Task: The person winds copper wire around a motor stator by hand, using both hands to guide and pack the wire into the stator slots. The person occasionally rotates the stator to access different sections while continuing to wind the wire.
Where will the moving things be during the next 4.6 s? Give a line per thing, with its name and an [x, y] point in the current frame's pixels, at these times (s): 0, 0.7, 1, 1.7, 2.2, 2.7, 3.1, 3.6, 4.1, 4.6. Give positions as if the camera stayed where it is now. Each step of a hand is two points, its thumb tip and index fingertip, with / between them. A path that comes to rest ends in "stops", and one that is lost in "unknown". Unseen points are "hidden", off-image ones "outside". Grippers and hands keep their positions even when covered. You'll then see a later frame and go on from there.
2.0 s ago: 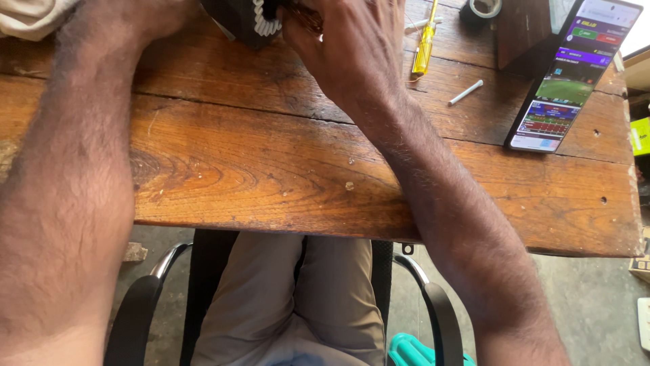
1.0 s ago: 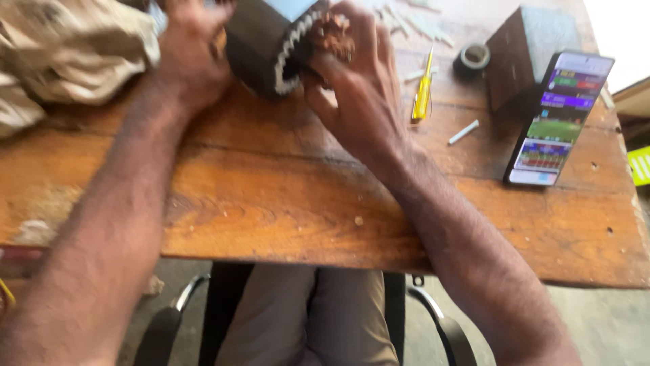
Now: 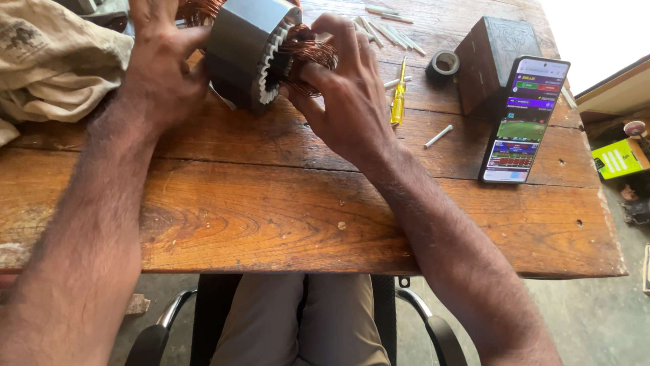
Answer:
left hand: [226, 56]/[220, 36] [205, 75]/[209, 19] [191, 66]/[221, 11] [194, 68]/[209, 27] [193, 68]/[208, 28] [207, 57]/[216, 30] [202, 61]/[220, 21] [222, 55]/[225, 18] [223, 53]/[207, 18] [228, 58]/[207, 25]

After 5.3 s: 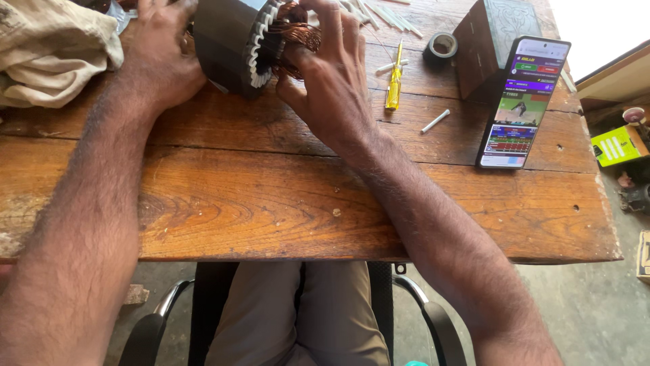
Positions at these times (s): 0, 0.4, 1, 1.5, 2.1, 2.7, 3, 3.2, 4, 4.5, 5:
left hand: [224, 45]/[202, 1] [227, 49]/[200, 1] [216, 41]/[200, 2] [226, 38]/[207, 1] [216, 34]/[208, 10] [223, 37]/[208, 3] [210, 43]/[210, 15] [205, 49]/[210, 9] [225, 32]/[210, 5] [213, 42]/[206, 20] [205, 45]/[221, 36]
right hand: [279, 88]/[290, 59] [280, 87]/[289, 57] [281, 83]/[287, 59] [283, 85]/[286, 57] [281, 84]/[291, 56] [279, 82]/[286, 56] [280, 78]/[291, 56] [280, 79]/[288, 55] [274, 74]/[278, 55] [283, 65]/[281, 50] [277, 63]/[275, 50]

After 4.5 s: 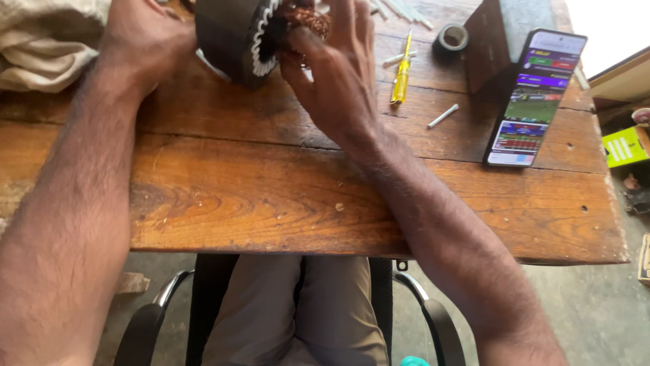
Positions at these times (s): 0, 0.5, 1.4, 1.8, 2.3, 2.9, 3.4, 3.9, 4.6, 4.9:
left hand: [216, 30]/[209, 7] [207, 32]/[225, 24] [232, 22]/[230, 41] [239, 23]/[237, 44] [232, 28]/[235, 21] [212, 44]/[230, 16] [188, 38]/[202, 6] [193, 31]/outside [200, 36]/outside [183, 24]/outside
right hand: [287, 55]/[286, 40] [281, 53]/[279, 39] [272, 52]/[272, 37] [269, 53]/[274, 39] [266, 55]/[285, 42] [277, 63]/[284, 49] [281, 63]/[292, 48] [275, 63]/[290, 51] [280, 57]/[309, 59] [274, 52]/[309, 53]

